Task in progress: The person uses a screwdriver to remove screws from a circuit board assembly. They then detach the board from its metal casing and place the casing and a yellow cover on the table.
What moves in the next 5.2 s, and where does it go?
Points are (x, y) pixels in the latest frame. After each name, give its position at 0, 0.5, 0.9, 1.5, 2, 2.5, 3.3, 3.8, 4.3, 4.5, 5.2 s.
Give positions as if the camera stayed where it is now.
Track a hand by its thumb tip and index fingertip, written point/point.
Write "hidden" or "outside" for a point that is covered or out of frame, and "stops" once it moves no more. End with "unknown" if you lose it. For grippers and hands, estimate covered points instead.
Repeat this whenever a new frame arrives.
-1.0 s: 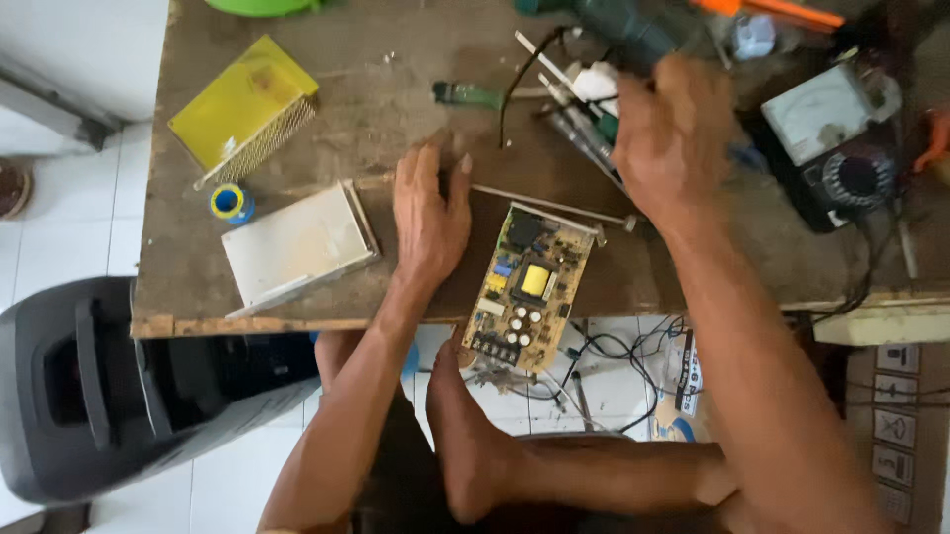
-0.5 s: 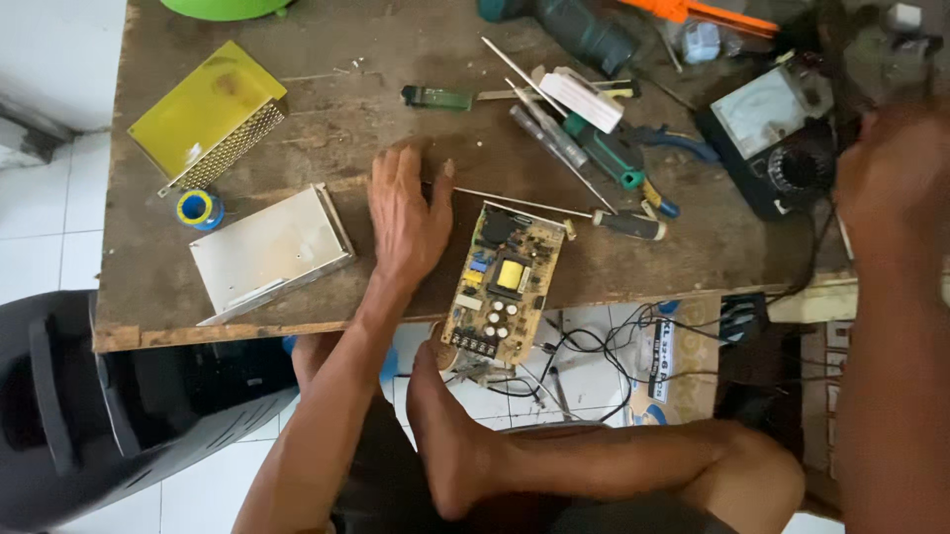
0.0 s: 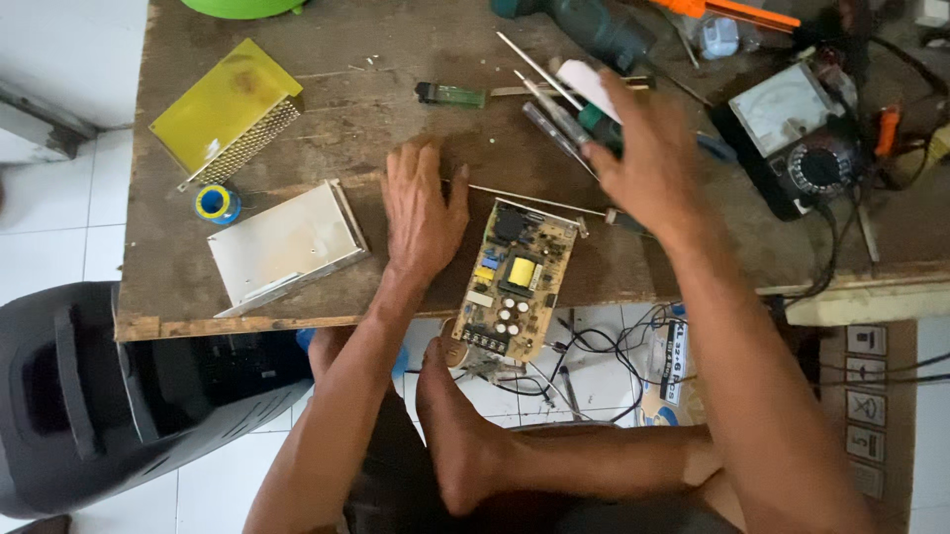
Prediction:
small white cardboard box: (588, 86) (601, 105) (761, 38) (764, 49) (764, 49) (764, 49) (764, 49) (764, 49) (764, 49) (764, 49) hidden
green-handled screwdriver: (597, 122) (597, 122) (597, 122) (730, 98) (699, 122) (708, 159) (705, 151) stops
clear tester screwdriver: (560, 116) (560, 116) (560, 116) (560, 116) (560, 116) (560, 116) (560, 116) (560, 116) (604, 96) (629, 101) (677, 150)
right hand: (582, 150)/(602, 73) (601, 131)/(627, 102) (732, 55)/(796, 36) (750, 121)/(761, 94) (690, 153)/(687, 140) (683, 127)/(679, 117) (708, 109)/(720, 107) (432, 307)/(375, 345) (614, 150)/(618, 85) (655, 143)/(655, 98) (716, 250)/(739, 210)

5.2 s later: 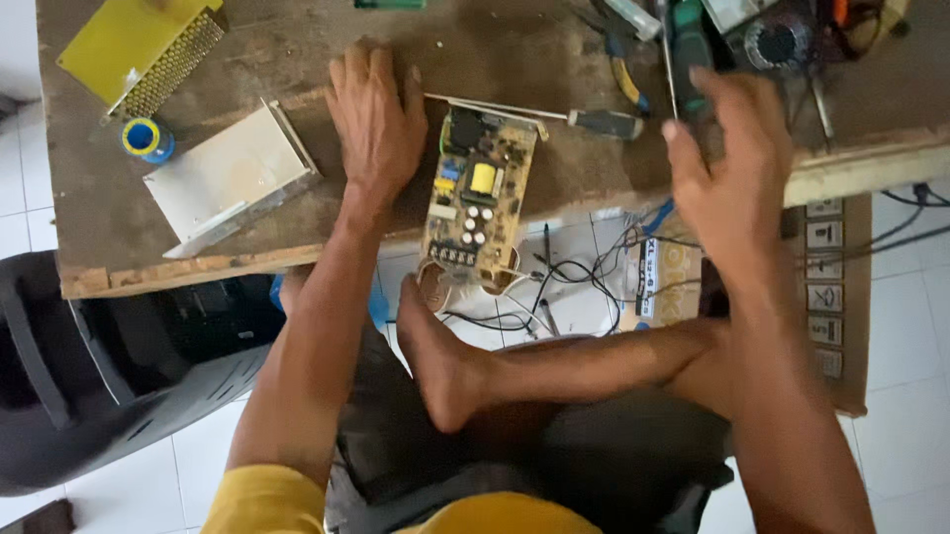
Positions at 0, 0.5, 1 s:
left hand: (415, 69)/(397, 57) (417, 100)/(400, 79) (414, 118)/(402, 83)
right hand: (676, 124)/(697, 74) (791, 347)/(810, 321) (789, 394)/(811, 375)

